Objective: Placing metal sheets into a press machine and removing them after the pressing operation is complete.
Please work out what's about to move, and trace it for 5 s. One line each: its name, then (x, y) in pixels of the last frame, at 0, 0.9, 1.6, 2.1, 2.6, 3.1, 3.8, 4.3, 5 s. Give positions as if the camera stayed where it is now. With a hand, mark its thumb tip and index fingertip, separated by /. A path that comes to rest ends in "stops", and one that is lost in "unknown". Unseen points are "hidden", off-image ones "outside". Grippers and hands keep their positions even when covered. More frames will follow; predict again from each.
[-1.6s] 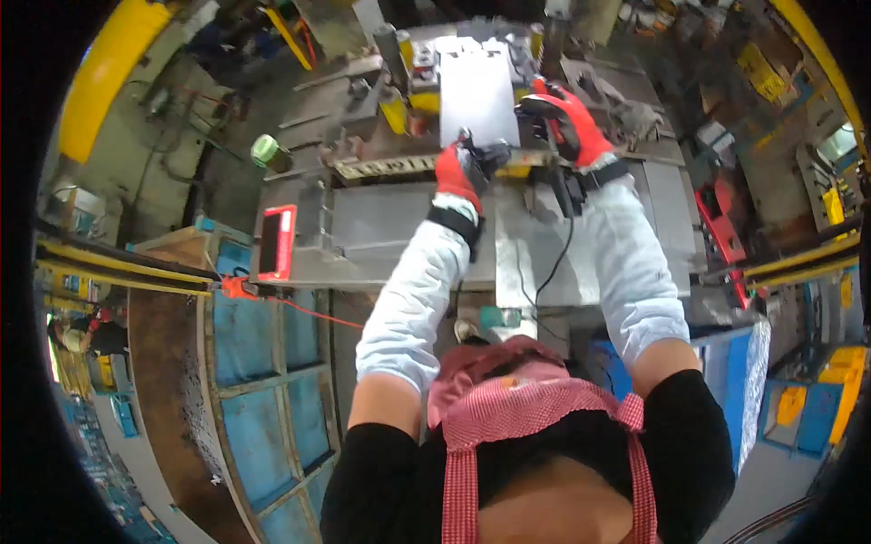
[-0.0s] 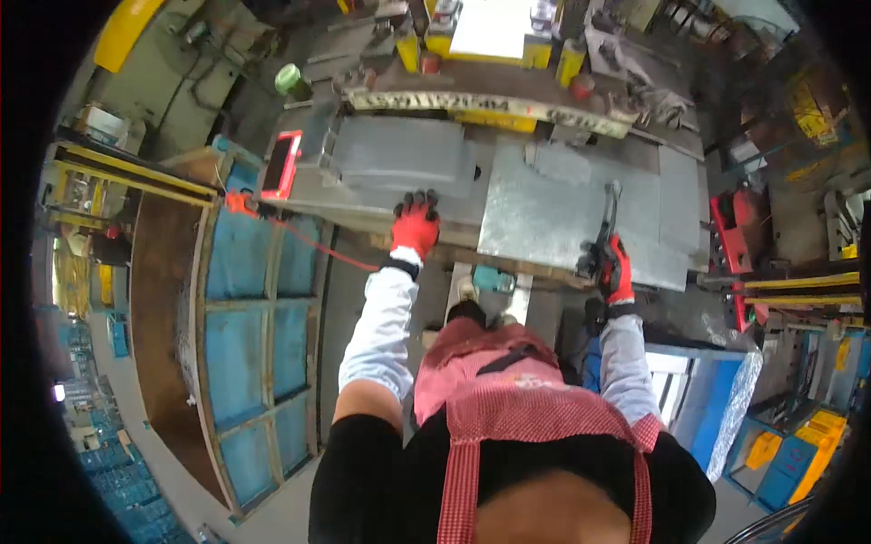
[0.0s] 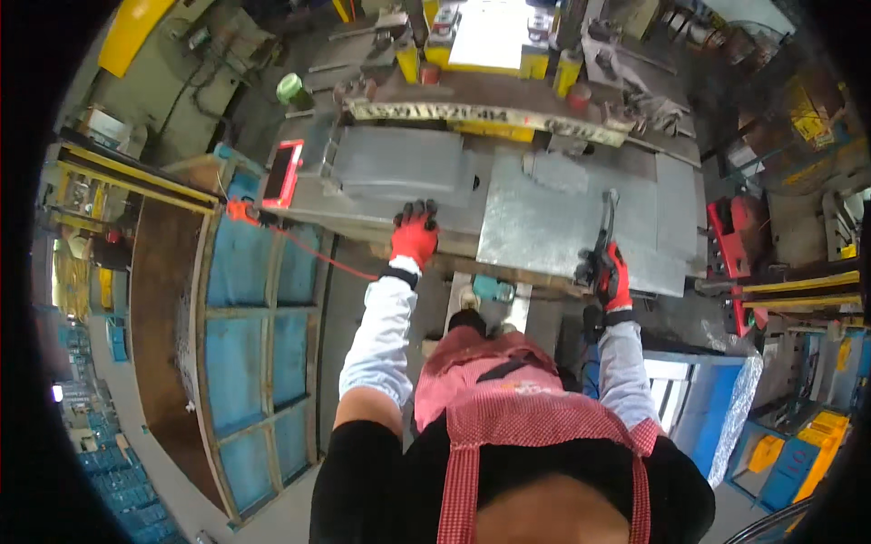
metal wrench-like pickup tool: (606, 228) (608, 227) (606, 229) (585, 109) (561, 72) (576, 210) (617, 218) (621, 220) (615, 212)
right hand: (606, 248)/(602, 249) (602, 249)/(601, 248) (605, 250)/(603, 249) (583, 158)/(586, 139) (563, 122)/(557, 108) (584, 236)/(580, 230) (604, 239)/(606, 228) (609, 239)/(609, 230) (608, 236)/(600, 223)

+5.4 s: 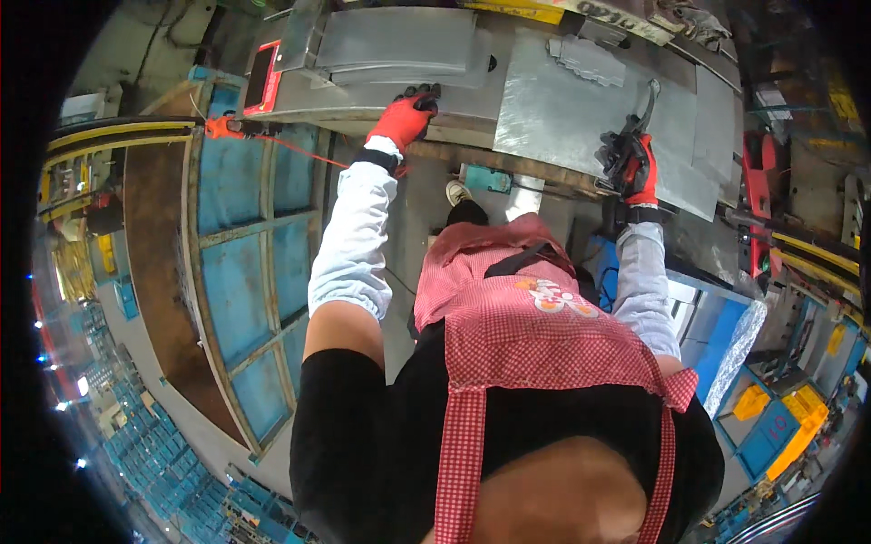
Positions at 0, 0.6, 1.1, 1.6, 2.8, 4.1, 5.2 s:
metal wrench-like pickup tool: (646, 112) (641, 112) outside (627, 79) outside (650, 129) (653, 131)
left hand: (433, 108)/(432, 94) (434, 116)/(430, 99) (481, 42)/(485, 35) outside outside outside outside
right hand: (640, 137)/(626, 123) (631, 138)/(627, 134) (610, 55)/(623, 24) (613, 147)/(631, 107) outside (637, 158)/(652, 135) (643, 154)/(645, 142)

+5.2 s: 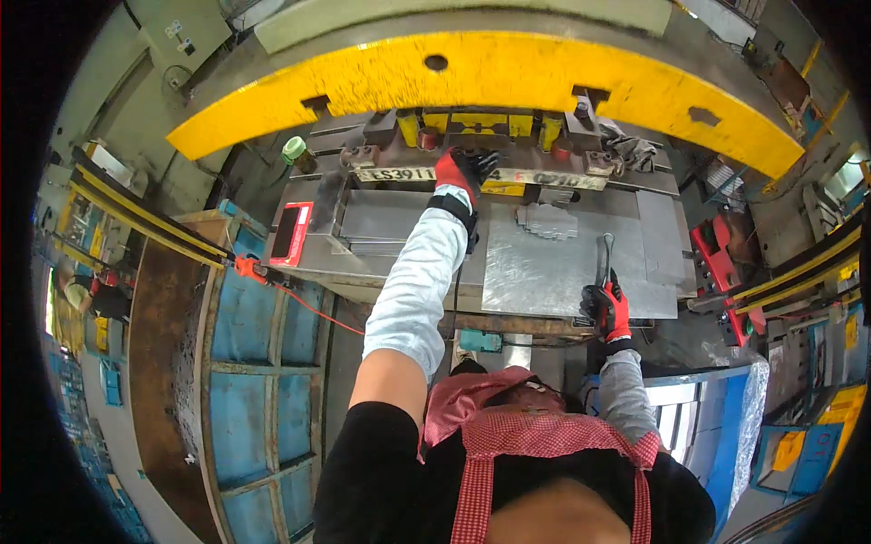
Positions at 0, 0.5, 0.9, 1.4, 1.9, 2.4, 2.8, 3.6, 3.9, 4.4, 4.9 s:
metal wrench-like pickup tool: (607, 264) (605, 264) (607, 260) (486, 100) (567, 240) (576, 247) (505, 245) (461, 195) (474, 284) (545, 215) (522, 172)
rectangular metal sheet: (476, 129) (480, 111) (480, 111) (474, 115) (475, 115) (282, 345) (168, 361) hidden hidden hidden hidden
rectangular metal sheet: (381, 218) (381, 218) (381, 218) (381, 218) (381, 218) (381, 218) (381, 218) (392, 209) (387, 277) (480, 141) (471, 107)
left hand: (459, 143)/(479, 142) (460, 140)/(483, 144) (460, 144)/(485, 146) (462, 146)/(487, 149) (465, 146)/(480, 144) (283, 379)/(280, 366) (238, 312)/(247, 300) (389, 226)/(407, 219) (390, 295)/(401, 285) (456, 146)/(470, 148) (447, 154)/(474, 154)
right hand: (602, 285)/(603, 275) (603, 285)/(602, 279) (604, 283)/(604, 270) (493, 111)/(488, 105) (577, 273)/(574, 261) (575, 271)/(572, 269) (522, 287)/(518, 270) (477, 233)/(479, 214) (513, 312)/(501, 282) (550, 271)/(548, 241) (533, 211)/(527, 207)

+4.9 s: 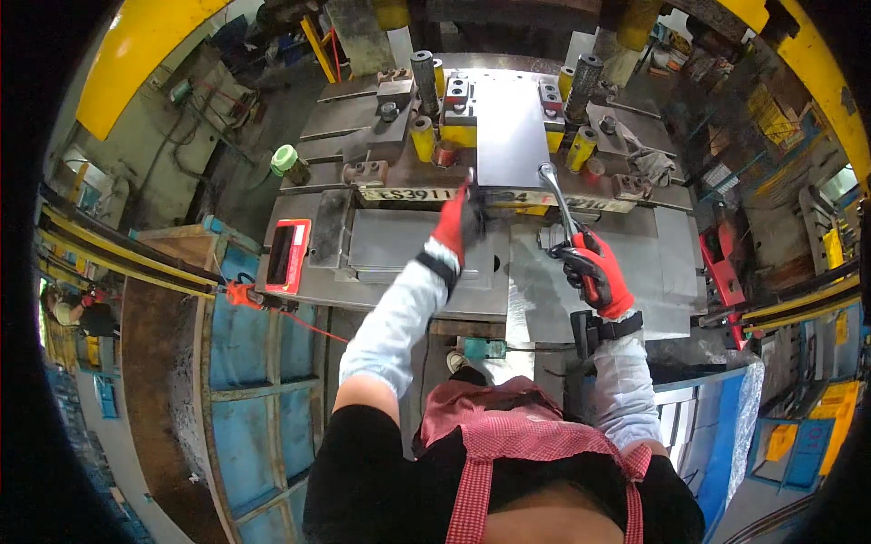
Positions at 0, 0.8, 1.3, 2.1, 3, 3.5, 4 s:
metal wrench-like pickup tool: (561, 204) (567, 203) (572, 201) (622, 252) (636, 291) stops
left hand: (469, 174)/(498, 174) (496, 163)/(533, 170) (492, 162)/(526, 166) (487, 157)/(504, 158) (488, 156)/(495, 151) (482, 156)/(488, 152) (489, 155)/(497, 149)
right hand: (573, 250)/(564, 243) (582, 246)/(574, 238) (594, 252)/(582, 240) (621, 288)/(617, 269) (633, 310)/(629, 308) stops

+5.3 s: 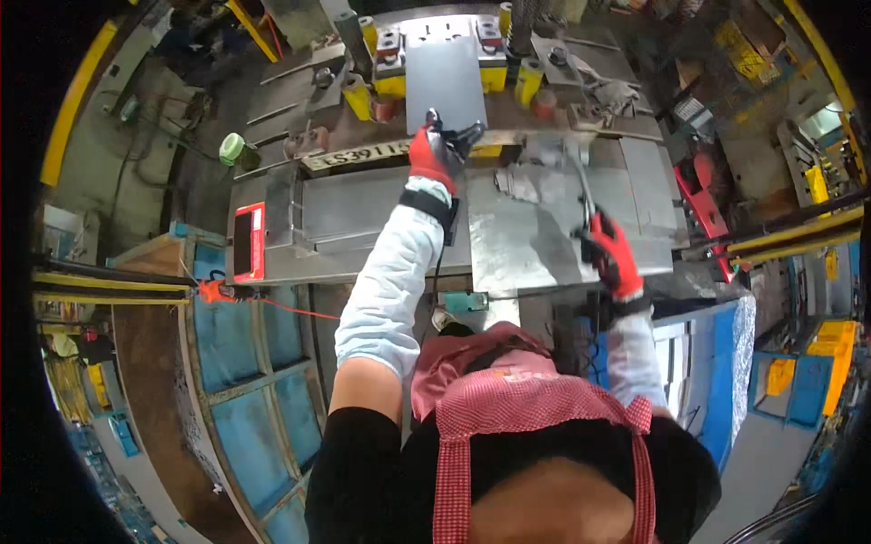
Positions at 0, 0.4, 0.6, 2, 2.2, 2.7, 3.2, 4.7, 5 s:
metal wrench-like pickup tool: (585, 190) (595, 215) (609, 219) (605, 219) (605, 219) (605, 219) (619, 219) (580, 189) (486, 238)
rectangular metal sheet: (444, 79) (440, 52) (439, 52) (448, 58) (448, 58) (448, 58) (448, 58) (401, 191) (453, 246)
small stamped metal piece: (555, 147) (531, 182) stops
left hand: (431, 110)/(455, 109) (428, 76)/(449, 75) (428, 75)/(445, 72) (416, 277)/(407, 255) (417, 276)/(408, 255) (416, 277)/(407, 255) (419, 278)/(407, 255) (357, 156)/(362, 143) (407, 164)/(418, 156)
right hand: (590, 226)/(589, 203) (592, 245)/(591, 247) (601, 246)/(599, 249) (598, 238)/(597, 232) (600, 236)/(596, 234) (599, 237)/(596, 237) (605, 237)/(602, 232) (591, 255)/(596, 207) (537, 292)/(522, 240)

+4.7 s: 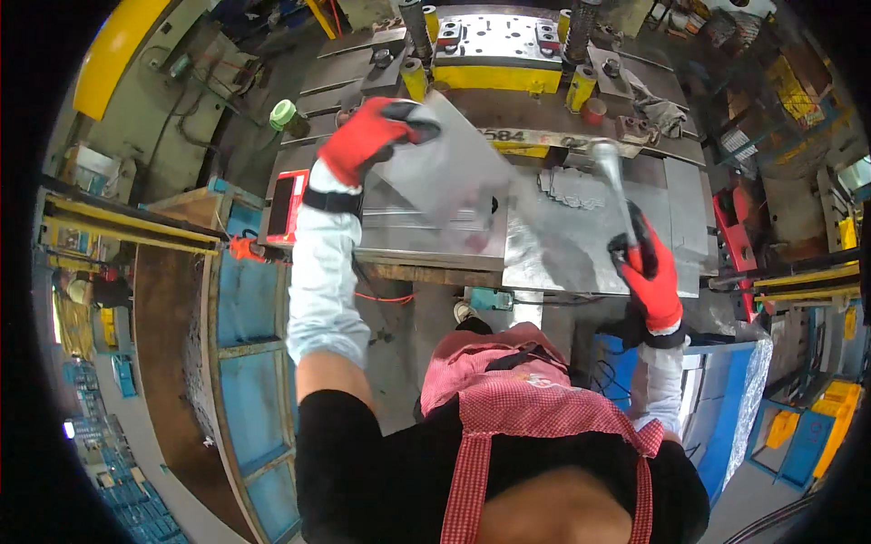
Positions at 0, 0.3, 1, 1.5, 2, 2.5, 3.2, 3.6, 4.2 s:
metal wrench-like pickup tool: (619, 197) (523, 230) (527, 58) (637, 197) (646, 242) (646, 241) (645, 240) (645, 241) (553, 58)
rectangular metal sheet: (449, 170) (492, 228) (497, 62) (498, 65) (504, 67) (504, 66) (494, 97) (507, 65) (500, 65)
left hand: (410, 134)/(415, 122) (456, 148)/(468, 142) (480, 100)/(511, 104) (475, 102)/(503, 106) (472, 99)/(494, 101) (472, 99)/(488, 97) (466, 99)/(494, 100) (471, 97)/(487, 100) (475, 102)/(505, 107)
right hand: (622, 263)/(633, 217) (565, 291)/(557, 238) (551, 81)/(543, 78) (632, 226)/(627, 218) (640, 262)/(638, 260) (644, 259)/(637, 262) (642, 260)/(637, 257) (641, 262)/(637, 259) (566, 111)/(564, 97)

